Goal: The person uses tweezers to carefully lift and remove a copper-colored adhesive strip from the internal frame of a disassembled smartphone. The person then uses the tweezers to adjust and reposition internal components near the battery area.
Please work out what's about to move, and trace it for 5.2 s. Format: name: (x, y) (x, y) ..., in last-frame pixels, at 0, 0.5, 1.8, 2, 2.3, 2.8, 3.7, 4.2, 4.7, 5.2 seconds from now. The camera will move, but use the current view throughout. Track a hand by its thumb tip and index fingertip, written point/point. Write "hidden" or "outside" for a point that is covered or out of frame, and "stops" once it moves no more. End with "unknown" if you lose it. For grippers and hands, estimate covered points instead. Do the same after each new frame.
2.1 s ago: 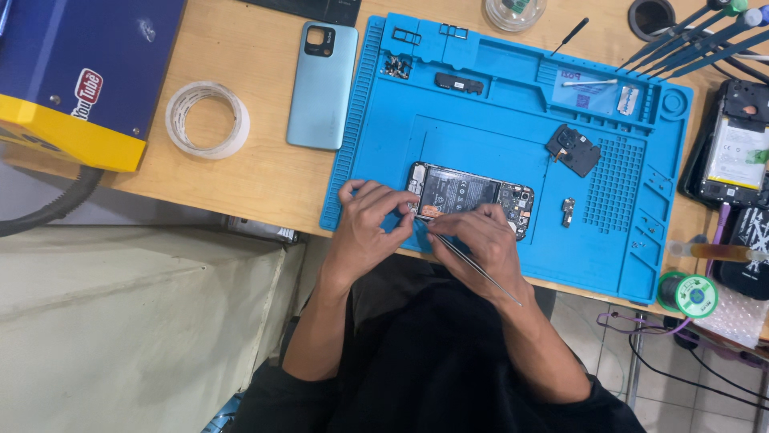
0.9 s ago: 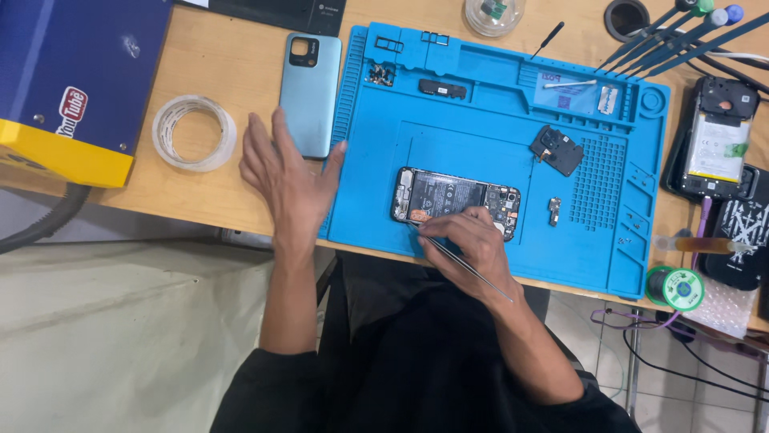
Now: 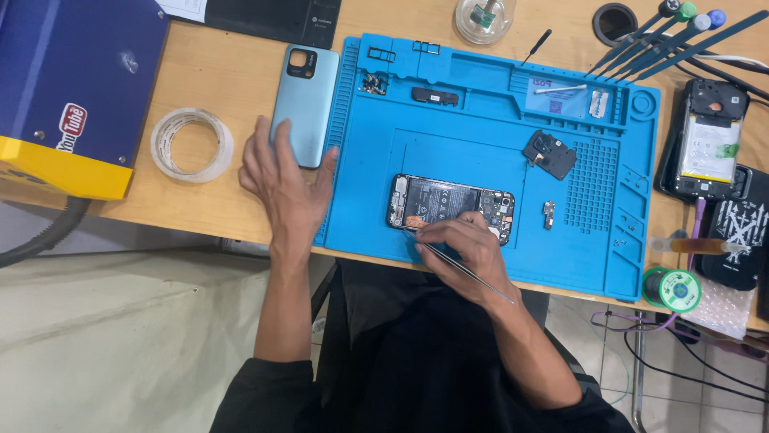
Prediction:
disassembled smartphone with exposed battery: (451, 209) (451, 209) (450, 209) (450, 210) (451, 213) (456, 208) (471, 197) (468, 222) stops
metal tweezers: (461, 268) (461, 266) (471, 265) (491, 271) (565, 294) (581, 308) (551, 293) (560, 278) (518, 227) (519, 224)
left hand: (336, 150)/(288, 122) (403, 239)/(409, 232) (394, 226)/(393, 223) (395, 228)/(393, 224) (415, 245)/(409, 205) (448, 237)/(449, 187) (429, 186)/(442, 128) (467, 235)/(439, 170) (464, 234)/(453, 186) (466, 234)/(448, 181)
right hand: (414, 240)/(414, 242) (415, 242)/(417, 242) (422, 242)/(425, 243) (441, 247)/(443, 250) (519, 254)/(523, 248) (552, 263)/(544, 264) (507, 265)/(518, 246) (526, 253)/(536, 236) (488, 208)/(486, 202) (487, 204)/(484, 199)

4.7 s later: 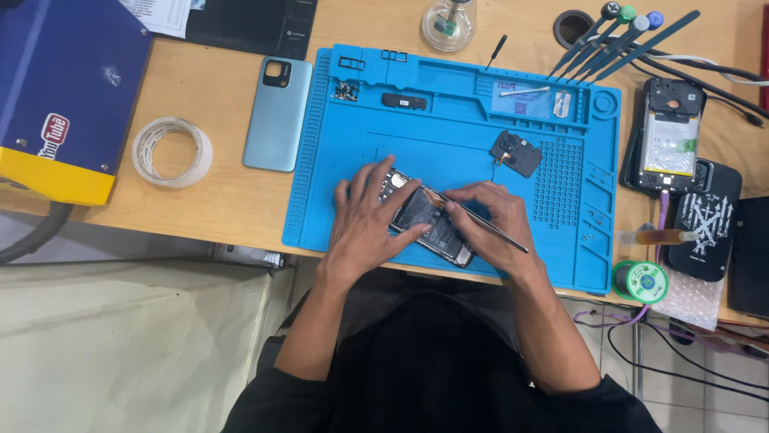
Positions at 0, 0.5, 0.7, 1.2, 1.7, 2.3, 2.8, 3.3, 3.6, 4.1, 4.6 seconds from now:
metal tweezers: (477, 220) (479, 217) (480, 217) (479, 217) (476, 215) (479, 215) (498, 220) (515, 227) (526, 229) (534, 234) (542, 236)
right hand: (448, 202)/(446, 197) (448, 198)/(446, 194) (449, 199)/(445, 195) (448, 195)/(441, 191) (442, 201)/(443, 197) (443, 199)/(448, 200) (455, 205)/(462, 210) (471, 212)/(478, 218) (480, 216)/(485, 223) (485, 220)/(490, 227) (494, 225)/(497, 231)

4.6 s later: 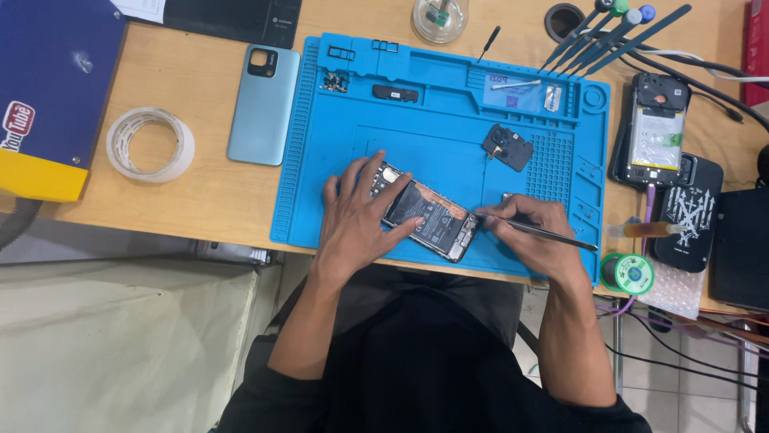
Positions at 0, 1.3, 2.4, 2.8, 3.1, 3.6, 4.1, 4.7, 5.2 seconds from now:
metal tweezers: (535, 231) (547, 236) (459, 190) (459, 193) (461, 193) (467, 194) (462, 192) stops
right hand: (486, 220)/(490, 226) (495, 222)/(497, 227) (421, 181)/(422, 177) stops

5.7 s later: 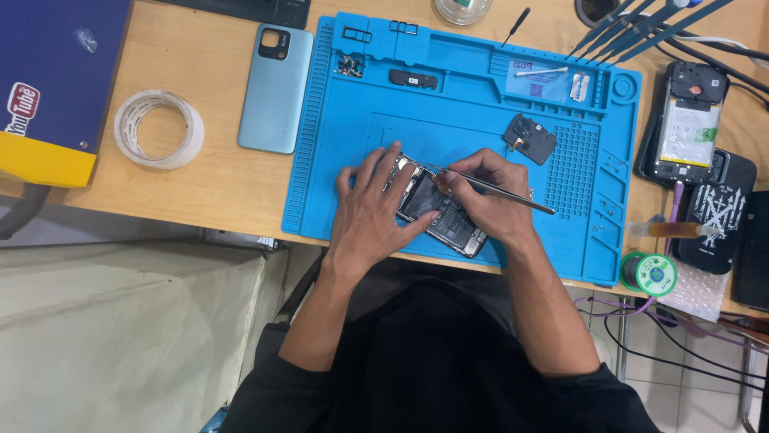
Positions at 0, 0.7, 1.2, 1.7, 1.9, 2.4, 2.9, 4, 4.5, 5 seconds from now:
metal tweezers: (494, 189) (482, 189) (482, 189) (482, 186) (479, 188) (478, 193) (483, 192) stops

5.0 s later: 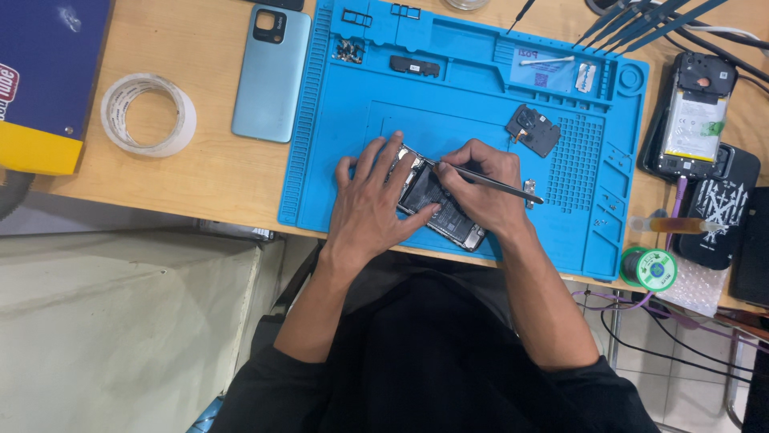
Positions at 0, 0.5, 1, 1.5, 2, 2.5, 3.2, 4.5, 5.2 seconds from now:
metal tweezers: (487, 182) (488, 180) (488, 181) (488, 179) (487, 179) (486, 181) (486, 180) (493, 176) (474, 153)
right hand: (441, 163)/(445, 163) (442, 164)/(445, 164) (441, 165)/(446, 160) (441, 165)/(444, 158) (439, 163)/(442, 159) (440, 164)/(443, 160) (443, 164)/(442, 163) (447, 159)/(447, 155) (430, 152)/(438, 143)

